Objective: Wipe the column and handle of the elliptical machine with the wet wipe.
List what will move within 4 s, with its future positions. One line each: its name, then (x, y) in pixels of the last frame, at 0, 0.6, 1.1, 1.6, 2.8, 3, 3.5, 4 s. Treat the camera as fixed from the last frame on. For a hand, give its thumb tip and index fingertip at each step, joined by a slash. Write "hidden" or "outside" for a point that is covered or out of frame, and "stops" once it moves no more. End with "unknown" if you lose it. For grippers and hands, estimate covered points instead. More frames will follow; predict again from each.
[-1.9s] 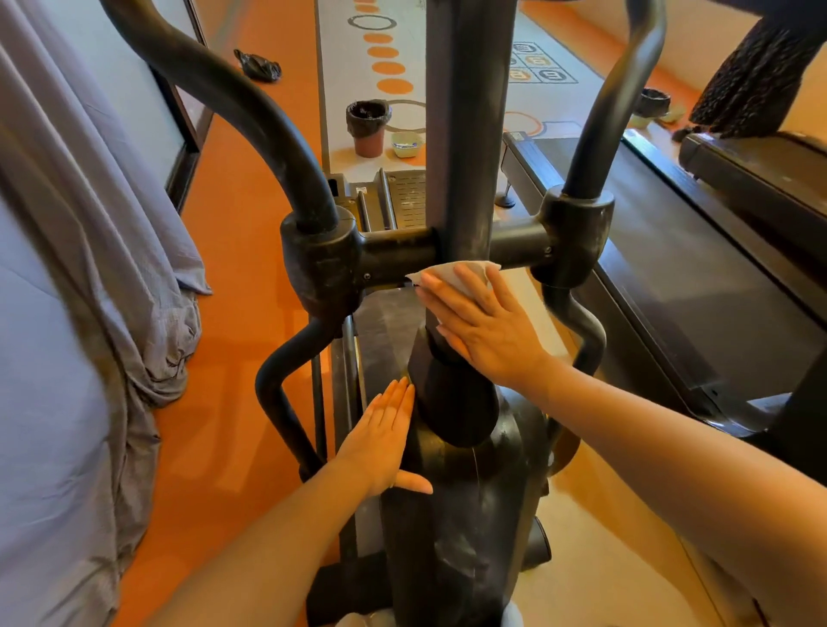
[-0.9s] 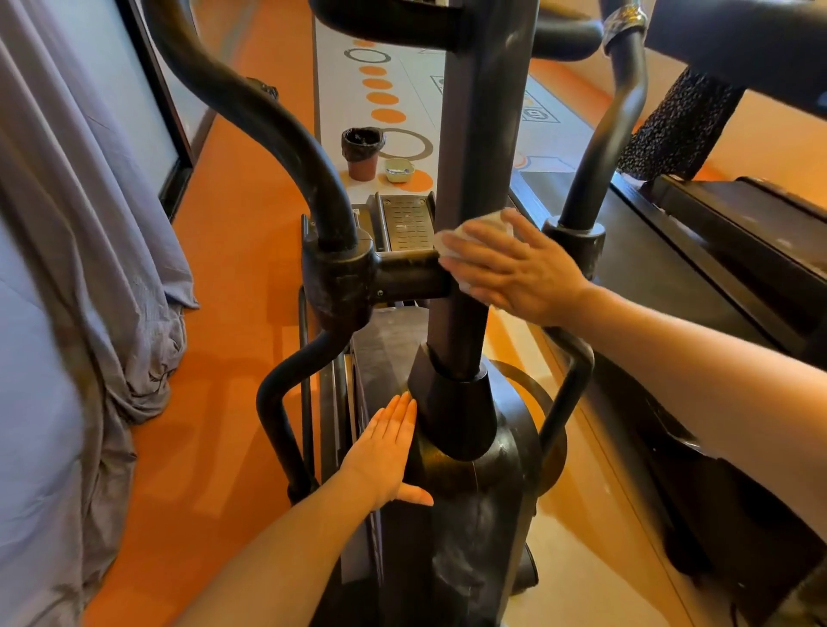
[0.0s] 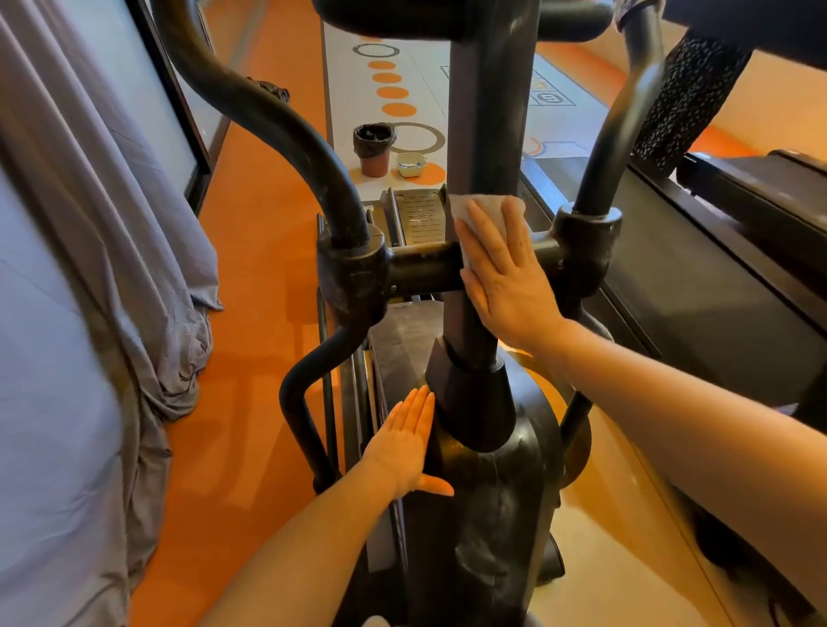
white wet wipe: (486, 216) (492, 140) (496, 89) (491, 133) (485, 215) (482, 205) (494, 102) (490, 75)
left hand: (452, 486)/(432, 389) (454, 485)/(431, 389) (454, 484)/(432, 389) (453, 485)/(430, 390) (458, 474)/(440, 378) (467, 427)/(454, 339) (484, 338)/(510, 272) (487, 338)/(513, 274)
right hand: (467, 267)/(468, 217) (471, 205)/(480, 152) (471, 160)/(483, 99) (465, 192)/(474, 134) (467, 265)/(463, 214) (476, 249)/(468, 198) (490, 157)/(485, 95) (480, 131)/(470, 64)

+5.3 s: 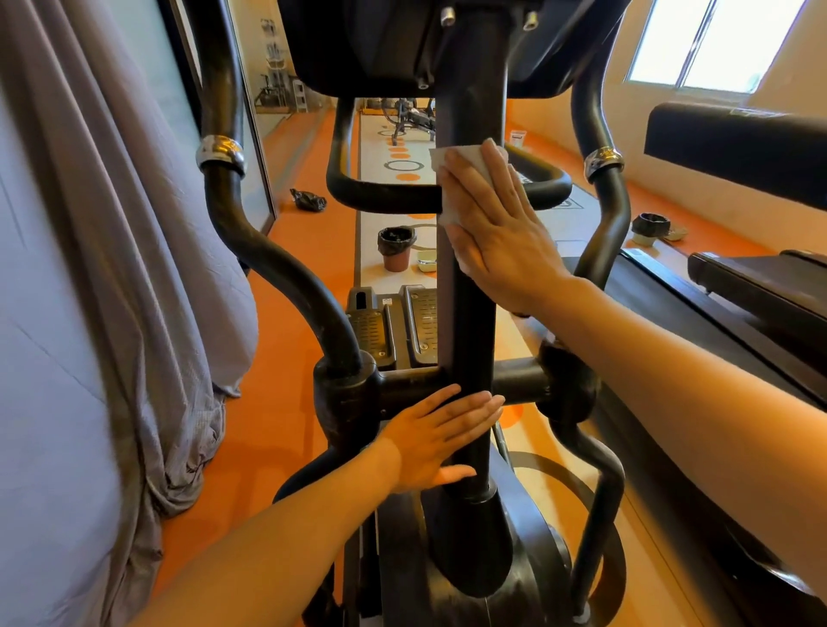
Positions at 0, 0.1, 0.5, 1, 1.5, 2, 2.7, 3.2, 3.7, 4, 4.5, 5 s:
white wet wipe: (465, 172) (468, 167) (462, 189) (467, 159) (471, 156) (466, 96) (477, 60) (472, 207) (468, 280) (467, 303) (463, 346) (459, 368)
left hand: (474, 466)/(496, 401) (471, 465)/(495, 400) (467, 461)/(495, 403) (463, 453)/(497, 406) (465, 453)/(498, 406) (467, 445)/(496, 404) (466, 448)/(494, 405) (463, 453)/(494, 399) (458, 452)/(488, 403) (447, 456)/(478, 409) (411, 455)/(438, 405) (381, 435)/(400, 385)
right hand: (454, 223)/(451, 164) (454, 220)/(455, 162) (453, 239)/(450, 177) (449, 216)/(456, 158) (450, 221)/(460, 158) (447, 152)/(457, 83) (451, 120)/(473, 51) (453, 261)/(455, 204) (463, 329)/(453, 270) (462, 350)/(450, 299) (457, 386)/(451, 336) (454, 400)/(448, 355)

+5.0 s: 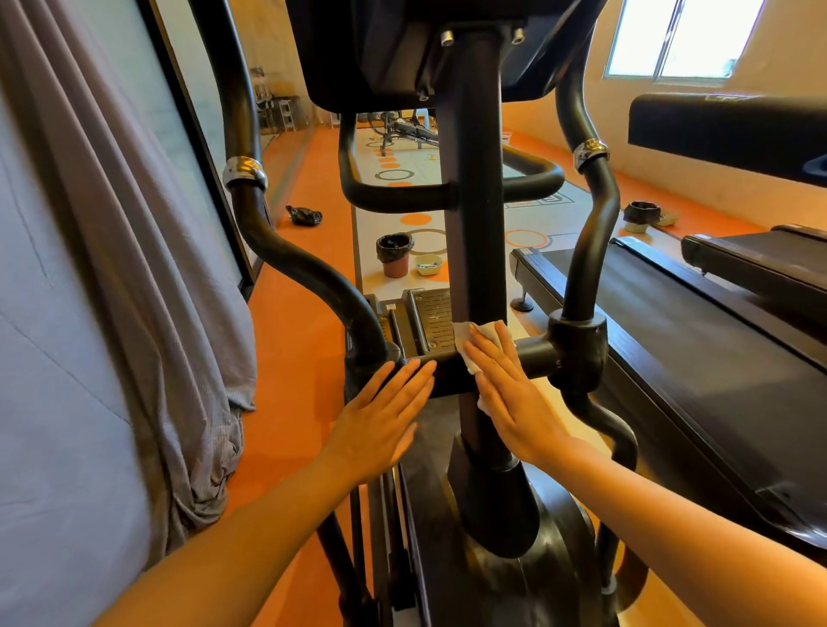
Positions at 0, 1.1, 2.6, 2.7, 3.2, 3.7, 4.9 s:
white wet wipe: (478, 346) (421, 375) (375, 375) (372, 371) (387, 377) (378, 372) (370, 369)
left hand: (410, 418)/(424, 369) (389, 409)/(392, 355) (361, 412)/(342, 351) (360, 410)/(342, 349) (358, 413)/(341, 350) (354, 419)/(342, 356) (358, 415)/(346, 360)
right hand: (477, 374)/(466, 336) (417, 383)/(422, 347) (356, 369)/(392, 324) (352, 359)/(391, 317) (356, 405)/(403, 345) (350, 382)/(397, 332) (368, 397)/(366, 348)

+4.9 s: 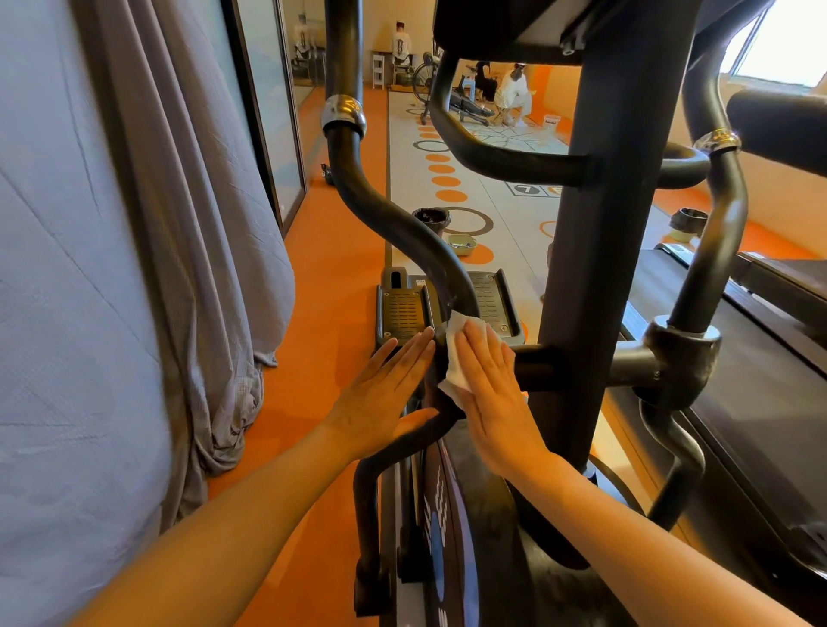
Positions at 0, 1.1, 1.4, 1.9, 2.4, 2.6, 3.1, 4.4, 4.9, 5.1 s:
white wet wipe: (465, 352) (435, 267) (428, 258) (416, 249) (407, 243) (414, 246) (400, 234) (385, 223) (376, 216) (389, 224)
left hand: (439, 398)/(429, 337) (427, 399)/(432, 345) (428, 400)/(434, 347) (427, 402)/(433, 347) (432, 399)/(443, 343) (435, 402)/(443, 344) (443, 402)/(444, 343) (458, 388)/(459, 348) (459, 383)/(467, 357) (451, 389)/(473, 361)
right hand: (457, 381)/(466, 329) (420, 279)/(435, 216) (421, 273)/(422, 216) (409, 259)/(404, 206) (409, 257)/(395, 195) (418, 260)/(403, 215) (405, 246)/(385, 188) (387, 230)/(374, 183) (383, 225)/(360, 181) (393, 234)/(376, 186)

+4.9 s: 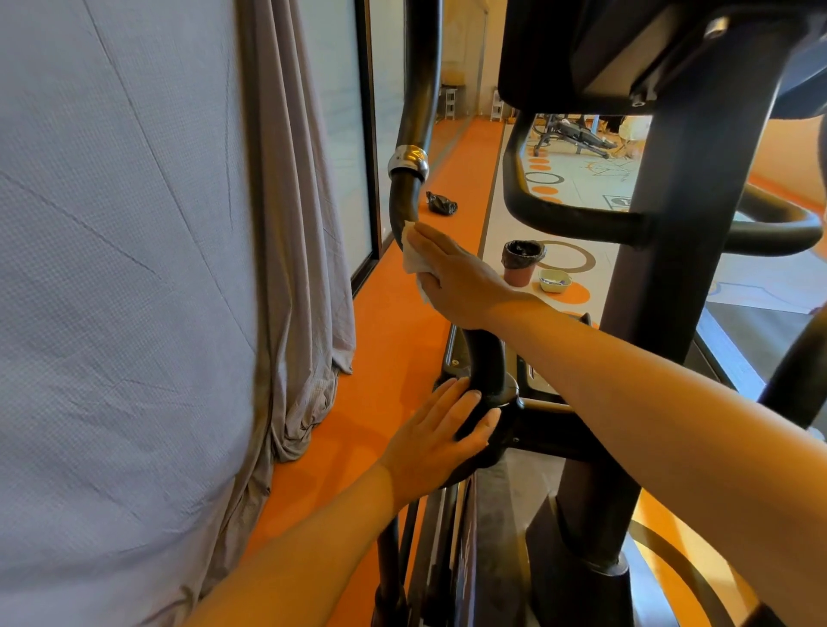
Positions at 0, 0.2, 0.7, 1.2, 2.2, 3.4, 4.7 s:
white wet wipe: (417, 257) (428, 266) (413, 255) (405, 238) (388, 217) (492, 341) (562, 561)
left hand: (479, 432)/(490, 407) (472, 436)/(495, 413) (469, 434)/(496, 411) (476, 438)/(496, 411) (474, 436)/(494, 407) (457, 440)/(490, 408) (480, 605)/(507, 557)
right hand: (422, 266)/(408, 224) (430, 276)/(421, 230) (421, 272)/(403, 227) (406, 257)/(402, 208) (387, 227)/(380, 189) (496, 332)/(491, 290) (581, 576)/(559, 525)

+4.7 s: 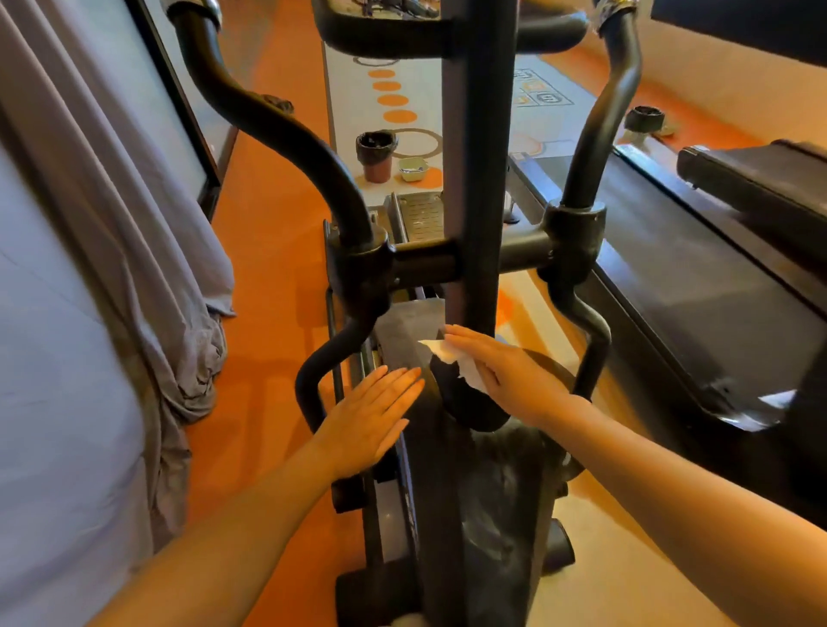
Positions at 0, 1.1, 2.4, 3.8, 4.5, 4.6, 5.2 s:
white wet wipe: (456, 358) (491, 463) (495, 468) (493, 479) (499, 492) (495, 495) (499, 483)
left hand: (405, 419)/(417, 378) (450, 485)/(451, 431) (441, 492)/(446, 439) (455, 492)/(454, 445) (452, 480)/(451, 441) (449, 480)/(454, 443) (451, 480)/(466, 448)
right hand: (471, 361)/(448, 335) (522, 493)/(484, 473) (521, 484)/(488, 471) (517, 508)/(483, 490) (511, 522)/(486, 498) (504, 522)/(481, 500) (497, 515)/(475, 485)

